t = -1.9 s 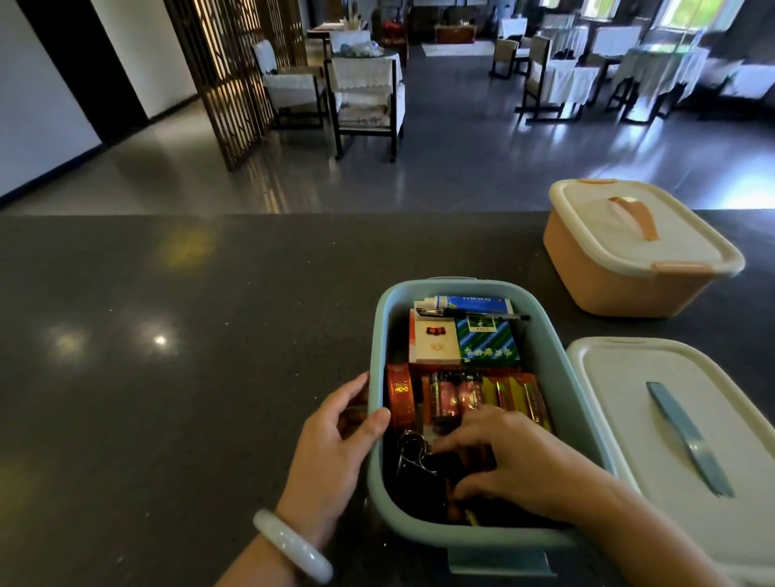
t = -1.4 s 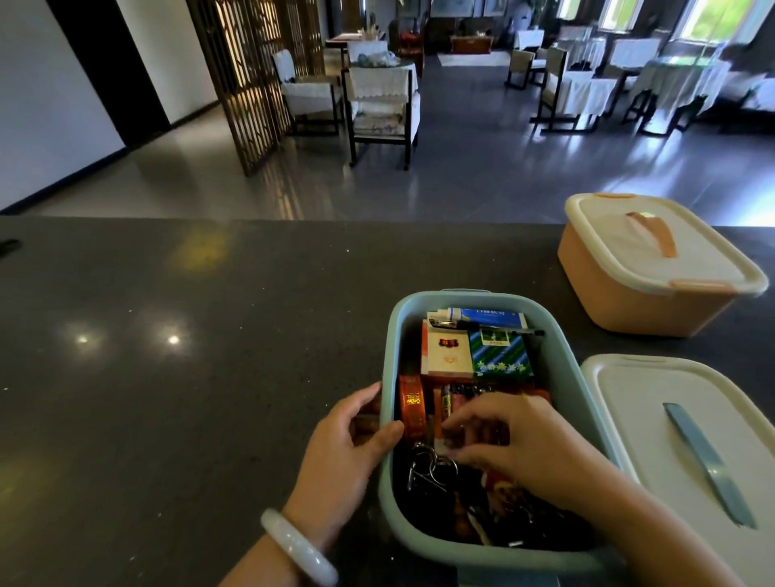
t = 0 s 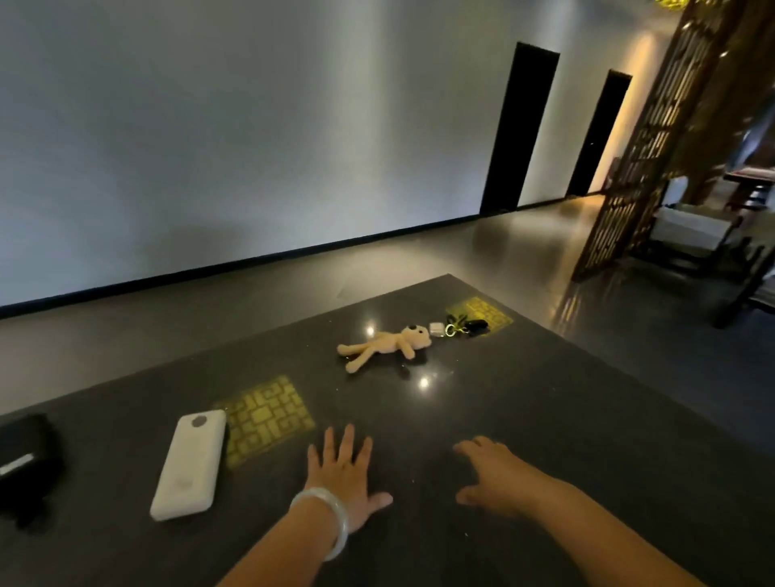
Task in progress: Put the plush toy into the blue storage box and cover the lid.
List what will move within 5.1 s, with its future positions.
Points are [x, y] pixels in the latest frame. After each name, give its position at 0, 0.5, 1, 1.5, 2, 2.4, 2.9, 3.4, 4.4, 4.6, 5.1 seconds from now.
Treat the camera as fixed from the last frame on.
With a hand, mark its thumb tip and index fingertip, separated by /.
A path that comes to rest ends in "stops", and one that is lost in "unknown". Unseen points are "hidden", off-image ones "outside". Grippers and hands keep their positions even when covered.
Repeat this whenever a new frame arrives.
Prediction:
beige plush bear: [390, 344] [390, 344] [411, 386] [520, 533] outside outside hidden hidden hidden hidden hidden
bunch of keys with tag: [460, 327] [460, 327] [452, 337] [453, 413] [466, 466] outside hidden hidden hidden hidden hidden
left hand: [388, 494]/[370, 434] [391, 499]/[374, 438] [390, 495]/[371, 437] [430, 527]/[407, 465] [475, 570]/[453, 474] outside unknown
right hand: [453, 493]/[451, 436] [393, 355]/[410, 348] [428, 396]/[433, 407] [511, 476]/[523, 442] outside/[513, 518] outside unknown

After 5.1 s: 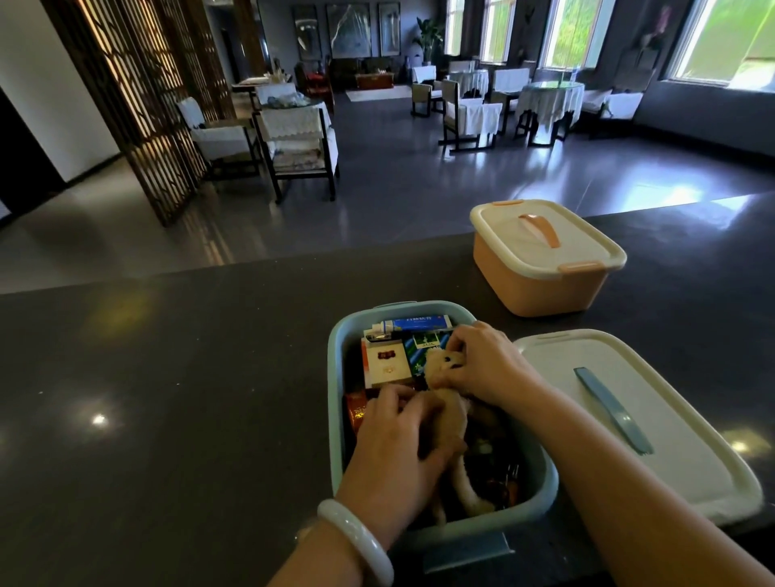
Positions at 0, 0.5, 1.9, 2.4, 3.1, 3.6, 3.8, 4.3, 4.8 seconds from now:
beige plush bear: [448, 418] [456, 409] [466, 405] [418, 436] [418, 436] [418, 436] hidden hidden hidden
cream lid with blue handle: [621, 415] [621, 415] [621, 415] [621, 415] [629, 409] [633, 326] [533, 344] [431, 400] [427, 404]
left hand: [463, 439]/[453, 393] [469, 452]/[485, 400] [468, 426]/[482, 379] [602, 394]/[587, 361] [571, 407]/[536, 397] [572, 316]/[521, 275] [435, 339]/[404, 306] [338, 398]/[320, 371] [340, 392]/[327, 343]
right hand: [426, 378]/[444, 351] [453, 386]/[444, 346] [480, 367]/[465, 341] [643, 371]/[624, 339] [669, 390]/[665, 368] [664, 312]/[651, 299] [589, 315]/[576, 297] [497, 377]/[492, 353] [489, 373]/[491, 340]

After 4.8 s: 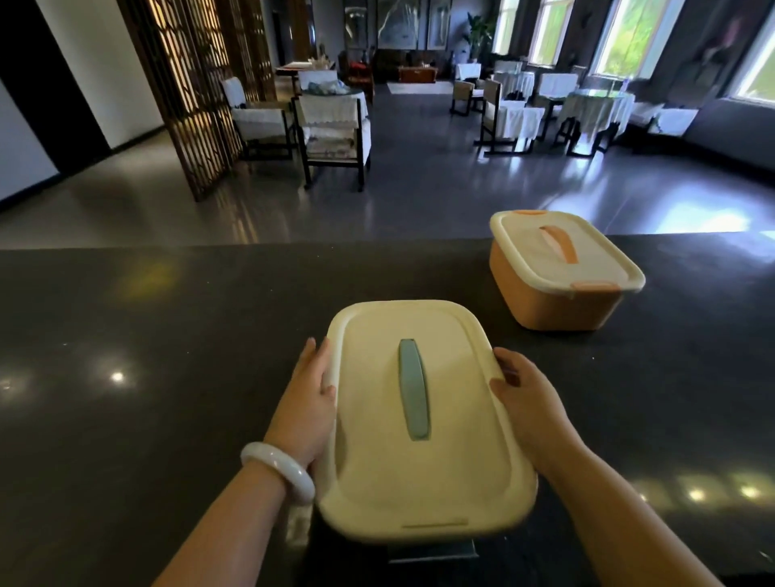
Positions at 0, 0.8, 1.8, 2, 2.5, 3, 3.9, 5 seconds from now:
blue storage box: [426, 542] [426, 542] hidden hidden hidden hidden [396, 393] [403, 304]
cream lid with blue handle: [417, 402] [406, 406] [419, 395] [421, 394] [421, 393] [421, 397] [386, 323] [400, 248]
left hand: [334, 379]/[328, 330] [399, 449]/[407, 390] [408, 352]/[397, 311] [407, 349]/[397, 310] [408, 348]/[398, 311] [407, 348]/[389, 316] [359, 351]/[339, 315] [368, 263]/[364, 246]
right hand: [483, 380]/[490, 348] [439, 551]/[422, 442] [405, 321]/[412, 284] [394, 305]/[405, 277] [405, 306]/[399, 299] [404, 310]/[404, 302] [476, 312]/[482, 310] [459, 259]/[457, 250]

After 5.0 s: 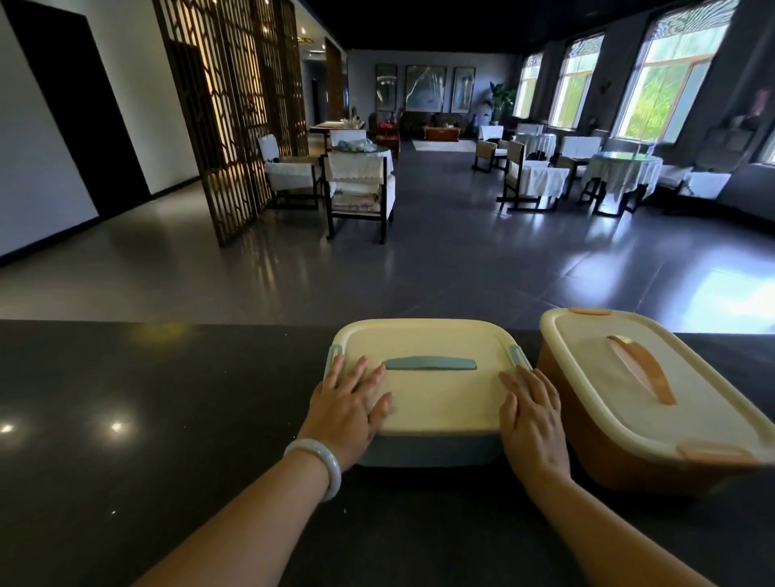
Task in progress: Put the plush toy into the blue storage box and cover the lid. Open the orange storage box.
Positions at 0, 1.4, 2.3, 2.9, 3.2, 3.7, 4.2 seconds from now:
blue storage box: [430, 442] [427, 412] stops
orange storage box: [636, 450] [665, 462] outside outside outside outside outside
cream lid with orange handle: [648, 379] [644, 377] outside outside outside outside outside
left hand: [387, 397]/[383, 362] [632, 405]/[590, 366] outside outside outside outside outside
right hand: [509, 393]/[505, 373] [696, 395]/[698, 362] [661, 525]/[652, 449] outside/[403, 541] outside/[354, 552] [165, 512]/[173, 460] outside

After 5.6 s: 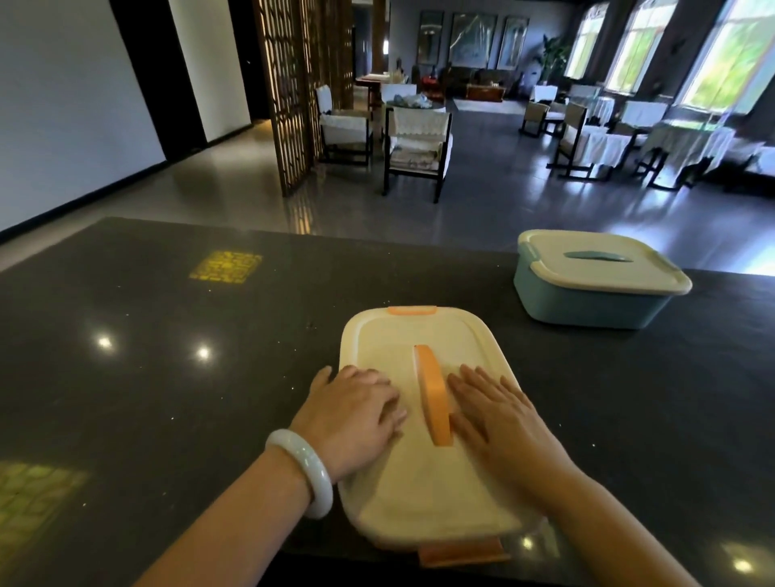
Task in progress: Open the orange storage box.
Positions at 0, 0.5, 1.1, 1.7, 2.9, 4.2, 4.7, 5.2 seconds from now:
cream lid with orange handle: [434, 409] [435, 421] [437, 420] [436, 419] [507, 375] [683, 454] [687, 443] [687, 443]
left hand: [406, 406]/[403, 385] [407, 362]/[386, 323] [407, 362]/[389, 325] [407, 360]/[390, 323] [428, 378]/[390, 324] [617, 461]/[579, 414] [617, 452]/[600, 411] [465, 438]/[450, 404]
right hand: [450, 411]/[452, 366] [434, 346]/[443, 311] [421, 312]/[423, 327] [464, 370]/[494, 324] [529, 378]/[541, 344] [705, 453]/[724, 432] [684, 436]/[692, 408] [494, 392]/[486, 356]

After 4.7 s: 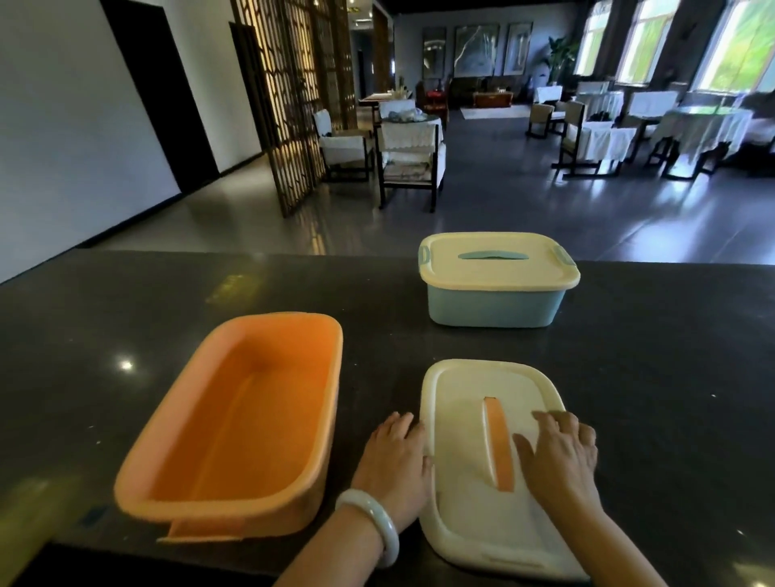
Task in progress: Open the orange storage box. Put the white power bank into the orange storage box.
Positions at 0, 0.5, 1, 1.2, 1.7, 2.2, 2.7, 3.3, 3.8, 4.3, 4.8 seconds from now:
white power bank: hidden outside outside outside outside outside outside outside outside [23, 415] [258, 367]
white power bank: hidden outside outside outside outside outside outside outside outside outside [36, 435]
left hand: [432, 450]/[430, 410] [217, 436]/[222, 404] outside outside outside outside outside outside outside outside [55, 420]/[25, 384]
right hand: [516, 433]/[536, 404] [284, 392]/[293, 358] outside outside outside outside outside outside outside outside/[38, 370] [217, 382]/[268, 330]

